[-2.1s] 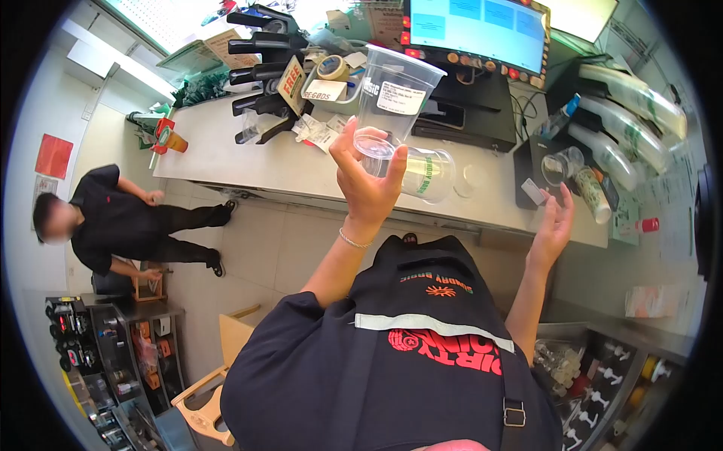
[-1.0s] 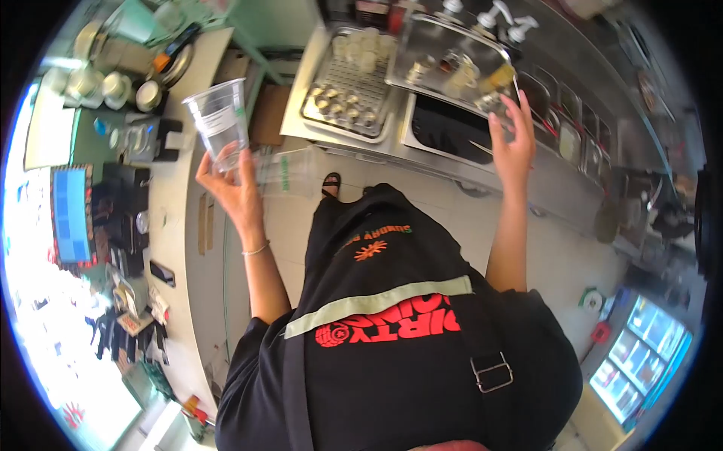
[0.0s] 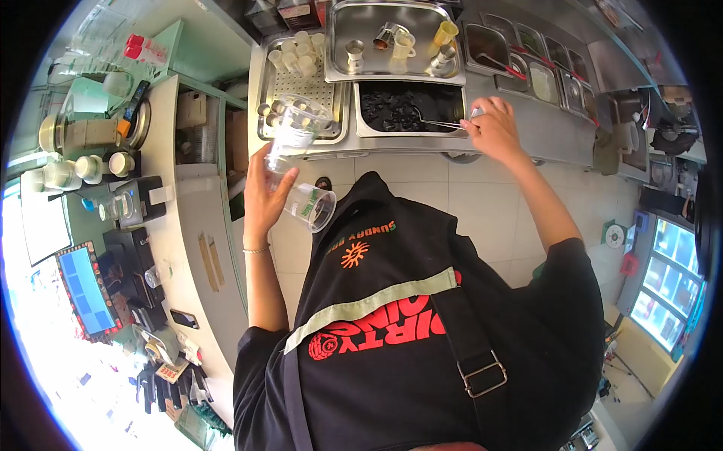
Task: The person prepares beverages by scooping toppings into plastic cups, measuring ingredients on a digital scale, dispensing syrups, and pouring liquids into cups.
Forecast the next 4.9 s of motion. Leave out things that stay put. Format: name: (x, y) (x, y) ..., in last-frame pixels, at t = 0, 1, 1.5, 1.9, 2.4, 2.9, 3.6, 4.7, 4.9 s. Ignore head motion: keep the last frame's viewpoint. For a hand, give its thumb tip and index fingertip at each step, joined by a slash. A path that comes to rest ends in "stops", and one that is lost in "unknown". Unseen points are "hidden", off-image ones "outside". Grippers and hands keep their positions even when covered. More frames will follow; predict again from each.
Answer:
clear plastic cup with order label: (294, 135) (402, 100) (415, 73) (288, 146) outside (527, 437) (548, 409) (549, 447) (549, 447)
clear plastic cup with green logo: (308, 205) (379, 181) (401, 178) (357, 213) (369, 376) (530, 388) (563, 360) (568, 381) (568, 414)
small white label sticker: (476, 113) hidden hidden hidden hidden (488, 447) (544, 419) hidden hidden
metal strainer ladle: (441, 122) (460, 99) (487, 82) (457, 115) hidden hidden hidden hidden hidden
left hand: (294, 170)/(271, 146) (374, 137)/(366, 112) (388, 129)/(397, 86) (322, 170)/(326, 116) (316, 373)/(292, 323) (507, 413)/(489, 410) (572, 359)/(564, 359) (578, 376)/(574, 376) (575, 405)/(576, 402)
right hand: (463, 124)/(474, 128) (495, 121)/(508, 125) (526, 115)/(545, 120) (504, 118)/(512, 114) (421, 153)/(407, 127) (508, 417)/(494, 440) (544, 402)/(540, 413) (558, 410)/(558, 417) (567, 419)/(564, 421)

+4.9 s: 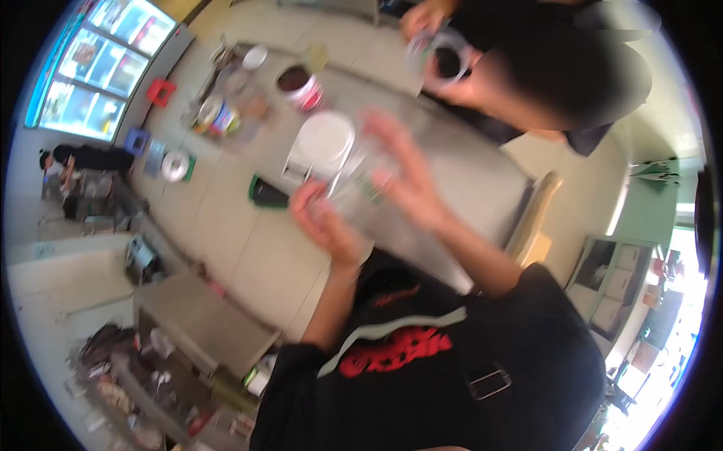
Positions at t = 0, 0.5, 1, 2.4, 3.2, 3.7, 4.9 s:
clear plastic cup with green logo: (359, 188) (347, 167) (298, 179) (301, 129) (301, 129) (301, 129) (256, 118)
small white label sticker: hidden (343, 57) (380, 118) (261, 163) hidden hidden (327, 70)
long metal spoon: hidden hidden hidden hidden hidden (289, 74) (303, 87)
left hand: (320, 201)/(310, 187) (370, 215)/(324, 220) (280, 183)/(307, 184) (251, 143)/(245, 119) (252, 147)/(252, 133) (255, 147)/(254, 132) (259, 134)/(243, 108)
right hand: (371, 174)/(375, 111) (404, 110)/(405, 51) (383, 132)/(386, 121) (262, 210)/(253, 181) (284, 74)/(289, 64) (300, 72)/(302, 68) (313, 81)/(318, 90)

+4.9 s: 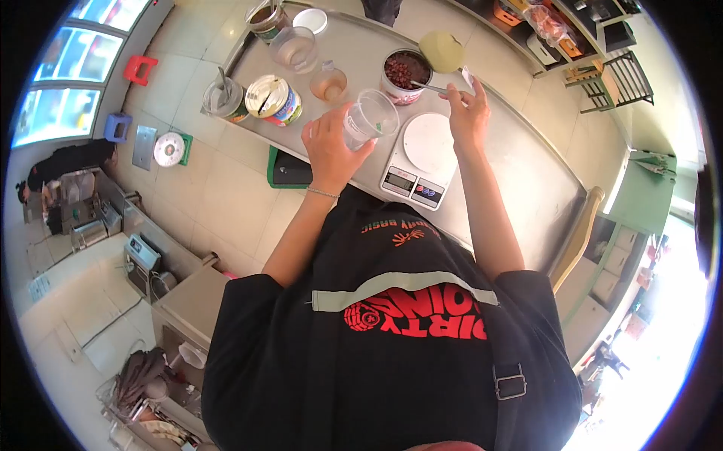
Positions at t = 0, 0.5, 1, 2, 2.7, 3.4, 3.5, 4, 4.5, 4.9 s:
clear plastic cup with green logo: (367, 120) (370, 92) (394, 90) (438, 136) stops
small white label sticker: (467, 77) (478, 83) (493, 63) (508, 89) (471, 68) (473, 78) (473, 76) (522, 123) (518, 101) (539, 217)
long metal spoon: (429, 87) (441, 85) (427, 100) (477, 86) (440, 81) (440, 77) (440, 76) (474, 140) (477, 95) hidden
left hand: (371, 141)/(351, 105) (372, 116)/(352, 78) (401, 117)/(380, 75) (339, 134)/(333, 120) (341, 136)/(336, 123) (342, 135)/(337, 123) (342, 135)/(338, 124) (341, 136)/(339, 124) (346, 136)/(343, 123) (357, 142)/(351, 126)
right hand: (451, 87)/(446, 95) (471, 90)/(477, 87) (467, 112)/(470, 109) (507, 99)/(495, 92) (457, 82)/(457, 81) (475, 83)/(473, 82) (477, 84)/(470, 86) (502, 156)/(503, 155) (512, 119)/(509, 110) (435, 75)/(440, 60)

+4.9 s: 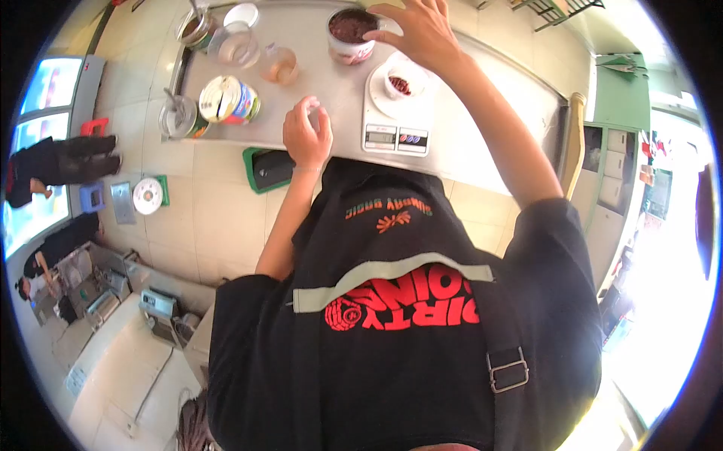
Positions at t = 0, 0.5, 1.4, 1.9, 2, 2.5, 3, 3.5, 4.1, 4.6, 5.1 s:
clear plastic cup with green logo: (402, 81) (461, 84) hidden hidden hidden hidden hidden hidden hidden hidden hidden
tall clear plastic cup with label: hidden hidden (591, 329) (591, 329) (591, 329) (591, 330) (548, 409) (537, 417) (535, 419) (532, 426) (530, 427)
small white label sticker: (533, 127) (558, 229) (527, 394) (516, 420) (513, 423) (529, 432) (514, 443) (519, 442) (524, 441) (521, 438) hidden
left hand: (324, 110)/(313, 97) (478, 111)/(476, 71) (598, 301)/(594, 300) (590, 328)/(592, 325) (590, 334)/(593, 331) (587, 332)/(592, 330) (551, 402)/(553, 398) (537, 412)/(540, 407) (535, 415)/(540, 411) (531, 421)/(537, 417) (529, 423)/(535, 419)
right hand: (381, 17)/(382, 2) (550, 235)/(562, 231) (523, 396)/(526, 398) (515, 425)/(513, 427) (513, 428)/(509, 430) (528, 436)/(525, 437) (515, 442)/(510, 444) (513, 443)/(510, 445) (525, 441)/(522, 444) (522, 442)/(521, 439) (523, 436)/(519, 434)

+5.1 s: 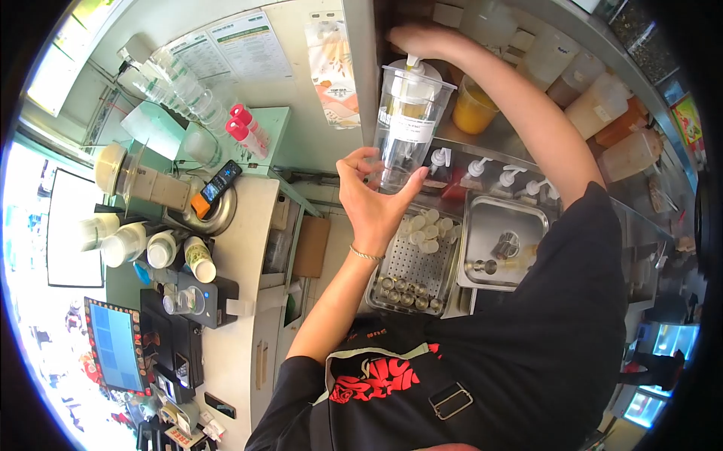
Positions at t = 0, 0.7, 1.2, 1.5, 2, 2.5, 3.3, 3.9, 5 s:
tall clear plastic cup with label: (408, 126) (400, 120) (389, 138) (396, 131) (388, 257) (476, 399) (602, 316) (596, 316) (583, 245)
small white label sticker: hidden hidden hidden hidden (455, 12) (636, 256) (598, 222) (588, 198) hidden
red-handled topping ladle: hidden hidden hidden hidden hidden hidden (585, 231) (584, 215) (590, 213)
white syrup pump head: (413, 59) (423, 50) (429, 45) (424, 48) (413, 54) stops
left hand: (423, 170)/(369, 165) (418, 172)/(370, 168) (408, 184)/(351, 148) (415, 176)/(350, 134) (417, 287)/(381, 240) (488, 419)/(476, 380) (610, 332)/(591, 309) (610, 319)/(586, 313) (585, 258)/(575, 250)
right hand: (381, 38)/(392, 48) (382, 38)/(381, 36) (417, 24)/(401, 23) (399, 27)/(390, 27) (458, 18)/outside (629, 289)/(636, 261) (589, 240)/(591, 238) (583, 216)/(584, 214) (599, 206)/(596, 204)

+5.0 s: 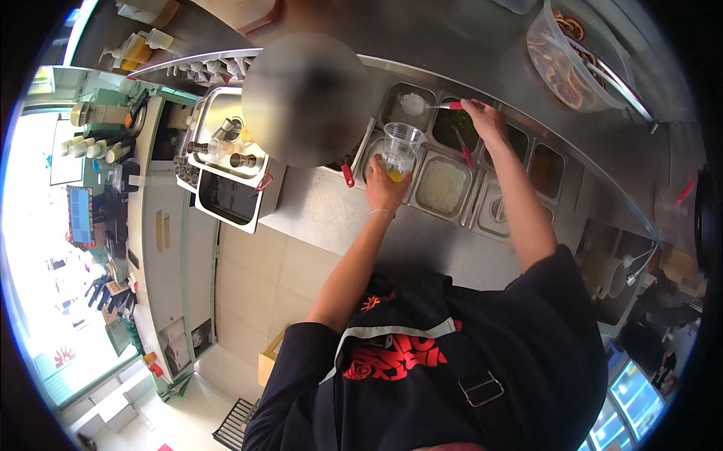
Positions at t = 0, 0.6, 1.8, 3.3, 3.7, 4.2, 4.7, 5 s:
tall clear plastic cup with label: (400, 151) (402, 158) outside hidden hidden hidden hidden hidden
small white label sticker: hidden (499, 129) (312, 336) hidden hidden hidden (43, 141) (62, 179)
red-handled topping ladle: (433, 106) (435, 132) hidden hidden hidden hidden hidden hidden
left hand: (409, 176)/(380, 156) (418, 180)/(388, 155) outside (97, 309)/(94, 306) unknown
right hand: (462, 99)/(470, 100) (479, 159)/(482, 153) (323, 341)/(306, 331) unknown

